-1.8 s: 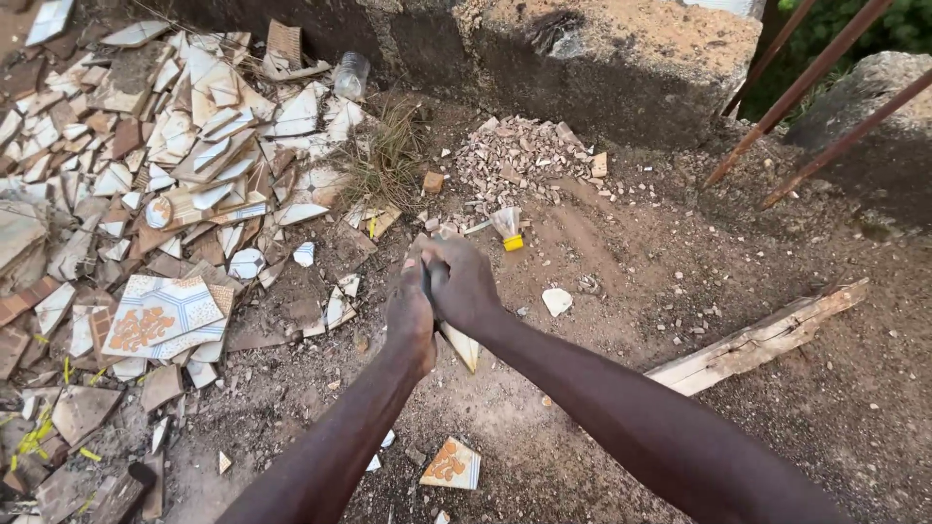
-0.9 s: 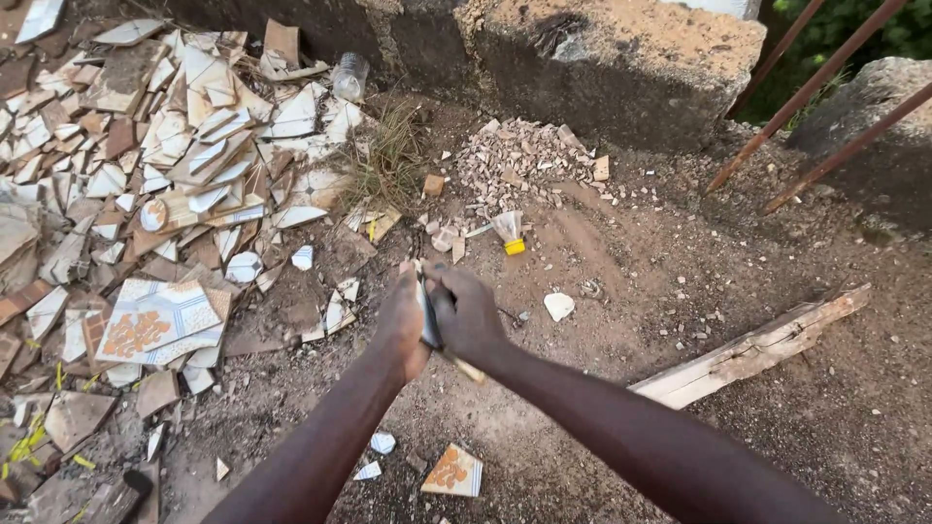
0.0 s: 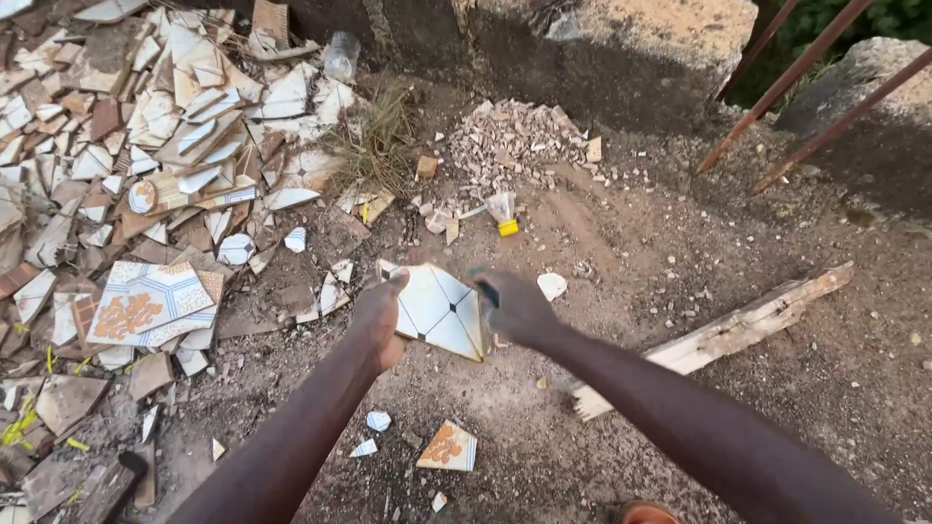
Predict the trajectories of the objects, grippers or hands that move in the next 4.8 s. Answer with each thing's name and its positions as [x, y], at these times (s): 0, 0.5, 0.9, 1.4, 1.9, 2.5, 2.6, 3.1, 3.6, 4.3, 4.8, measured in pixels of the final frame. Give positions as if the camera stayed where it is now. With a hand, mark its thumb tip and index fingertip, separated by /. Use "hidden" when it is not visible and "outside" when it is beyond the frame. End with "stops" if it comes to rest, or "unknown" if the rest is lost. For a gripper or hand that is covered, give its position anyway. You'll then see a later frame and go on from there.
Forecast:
large white tile piece with black diamond pattern: [435, 309] [441, 308] [443, 306] [462, 299] [436, 296] [436, 287] [434, 287] [424, 284] [432, 289] [428, 267] [441, 242]
teal strip of sandpaper: [486, 293] [516, 263] [501, 267] [543, 263] stops
left hand: [404, 274]/[415, 283] [422, 276]/[418, 285] [429, 272]/[424, 282] [378, 260]/[414, 273] [410, 259]/[436, 267] [391, 256]/[422, 257] [384, 256]/[416, 254] [377, 254]/[405, 252] [401, 260]/[430, 259] [523, 352]/[490, 272] [407, 259]/[420, 275]
right hand: [486, 303]/[475, 277] [515, 260]/[512, 257] [515, 281]/[513, 250] [428, 319]/[421, 263] [448, 290]/[445, 262] [472, 269]/[476, 244] [474, 275]/[493, 248] [456, 288]/[477, 257] [437, 291]/[459, 242] [486, 256]/[471, 271] [508, 244]/[476, 252]

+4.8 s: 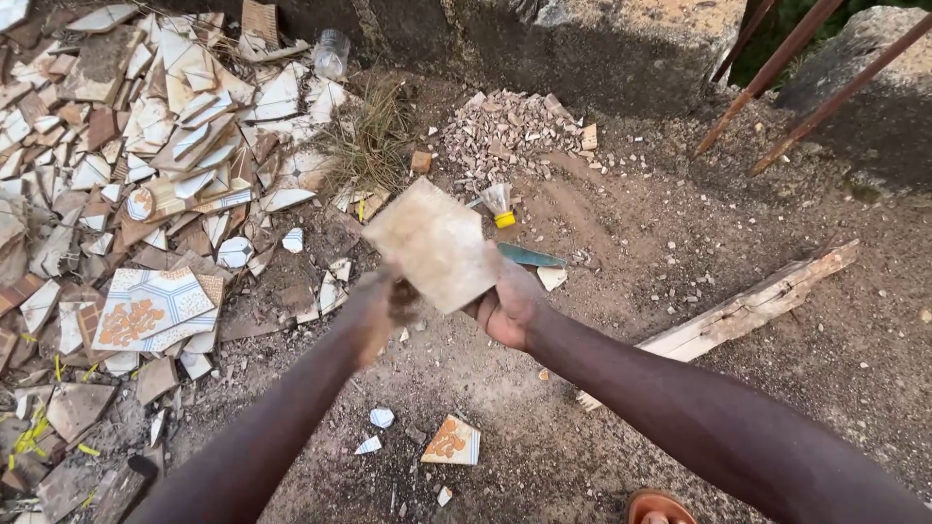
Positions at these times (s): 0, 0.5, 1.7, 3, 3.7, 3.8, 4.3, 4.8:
large white tile piece with black diamond pattern: [433, 245] [454, 238] [400, 290] [366, 264] [420, 272] [439, 280] stops
left hand: [399, 263]/[414, 278] [443, 285]/[456, 288] [329, 247]/[392, 231] [281, 223]/[352, 199] [363, 252]/[411, 236] [362, 252]/[414, 233] [382, 248]/[434, 238] [415, 230]/[414, 243]
right hand: [500, 244]/[469, 253] [408, 287]/[411, 220] [424, 293]/[432, 248] [442, 323]/[442, 272] [396, 324]/[407, 240] [396, 324]/[400, 236] [414, 310]/[420, 232] [445, 281]/[436, 291]

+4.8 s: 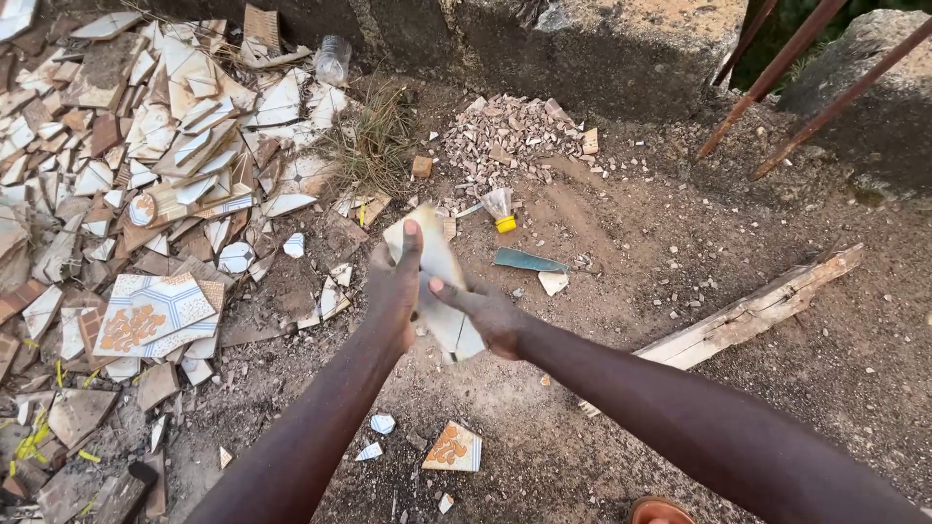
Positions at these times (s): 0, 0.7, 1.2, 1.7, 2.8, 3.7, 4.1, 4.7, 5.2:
large white tile piece with black diamond pattern: [435, 281] [420, 275] [428, 272] [382, 281] [130, 276] [165, 290] [151, 321] stops
small white tile piece with one black diamond: [211, 160] [211, 160] [211, 160] [211, 160] [211, 160] [211, 160] [211, 160] [38, 185] [1, 187]
left hand: [408, 229]/[408, 242] [357, 257]/[420, 261] [368, 253]/[417, 256] [314, 240]/[379, 234] [55, 316]/[49, 307] [82, 289]/[61, 300] [135, 240]/[112, 232] [148, 239]/[159, 234] [116, 232]/[144, 229]
right hand: [440, 280]/[431, 290] [376, 339]/[406, 266] [407, 333]/[406, 251] [391, 289]/[416, 244] [136, 259]/[140, 268] [191, 242]/[196, 235] [162, 200]/[188, 173] [188, 170]/[196, 166] [133, 151]/[141, 147]

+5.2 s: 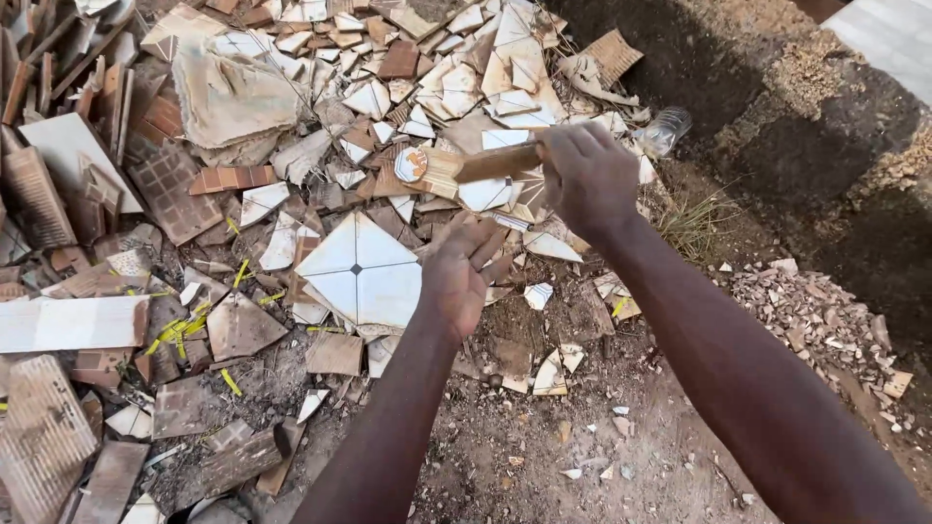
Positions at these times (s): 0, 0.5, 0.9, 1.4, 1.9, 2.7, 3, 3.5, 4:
teal strip of sandpaper: [782, 482] [782, 482] [782, 482] [782, 482] [827, 464] [871, 487] [876, 460] [878, 468] [842, 451]
small white tile piece with one black diamond: [498, 162] [701, 313] outside outside outside outside outside outside outside
left hand: [475, 223]/[465, 216] [547, 244]/[601, 259] [750, 341]/[811, 348] outside outside outside outside outside outside
right hand: [539, 153]/[544, 152] [674, 312]/[685, 298] outside/[862, 469] outside outside outside outside outside outside

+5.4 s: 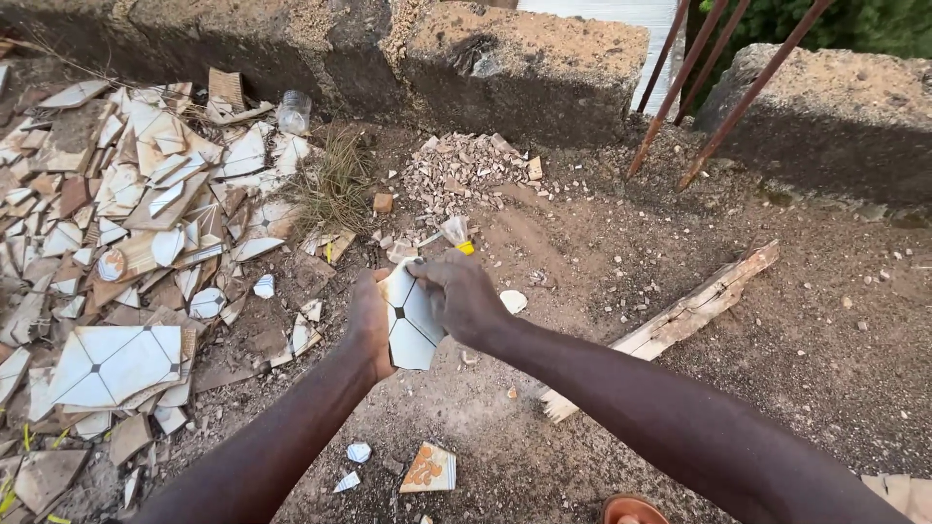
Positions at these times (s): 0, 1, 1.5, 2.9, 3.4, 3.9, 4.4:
left hand: [385, 268]/[414, 285] [375, 258]/[419, 272] [380, 263]/[406, 278] [387, 264]/[424, 274] [388, 263]/[425, 273] [381, 260]/[426, 268] [386, 263]/[416, 268]
right hand: [424, 282]/[407, 277] [408, 282]/[395, 286] [407, 298]/[388, 288] [420, 277]/[414, 279] [418, 284]/[408, 282] [426, 284]/[406, 274] [426, 273]/[412, 266]

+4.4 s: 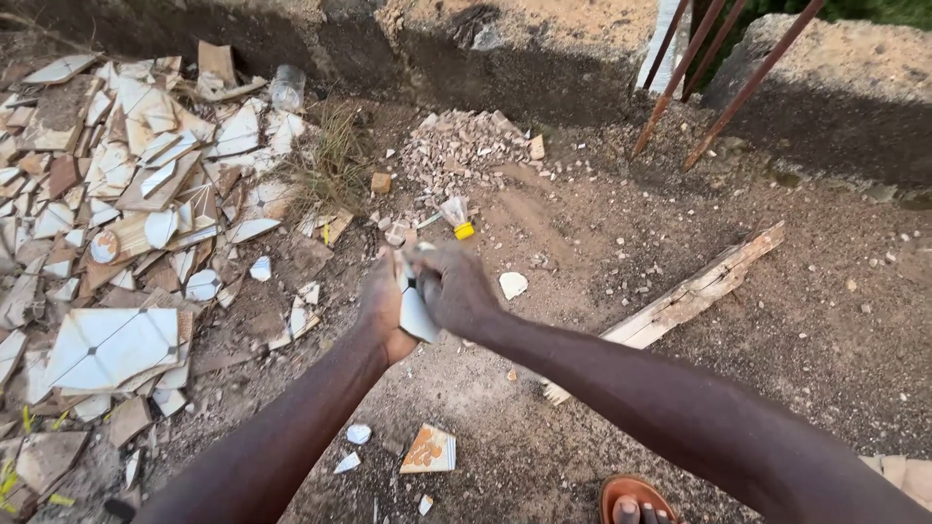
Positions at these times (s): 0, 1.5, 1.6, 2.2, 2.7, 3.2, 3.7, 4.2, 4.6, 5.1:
teal strip of sandpaper: [418, 258] [452, 260] [447, 261] [425, 258] [451, 268] [453, 246] [439, 261] [431, 269] [428, 269] [425, 241]
small white tile piece with one black diamond: [415, 297] [414, 286] [414, 288] [400, 299] [424, 276] [409, 297] [419, 297] [412, 292] [409, 290] [413, 281]
left hand: [386, 250]/[416, 256] [368, 229]/[432, 239] [365, 229]/[431, 245] [408, 249]/[419, 252] [447, 275]/[449, 248] [401, 259]/[414, 243] [396, 246]/[437, 261] [387, 242]/[426, 237] [388, 238]/[425, 237] [388, 231]/[434, 239]
right hand: [426, 261]/[411, 254] [444, 249]/[434, 238] [444, 251]/[433, 234] [434, 264]/[417, 248] [446, 259]/[454, 280] [444, 260]/[439, 251] [420, 275]/[425, 254] [427, 263]/[424, 262] [418, 273]/[419, 270] [424, 244]/[416, 234]

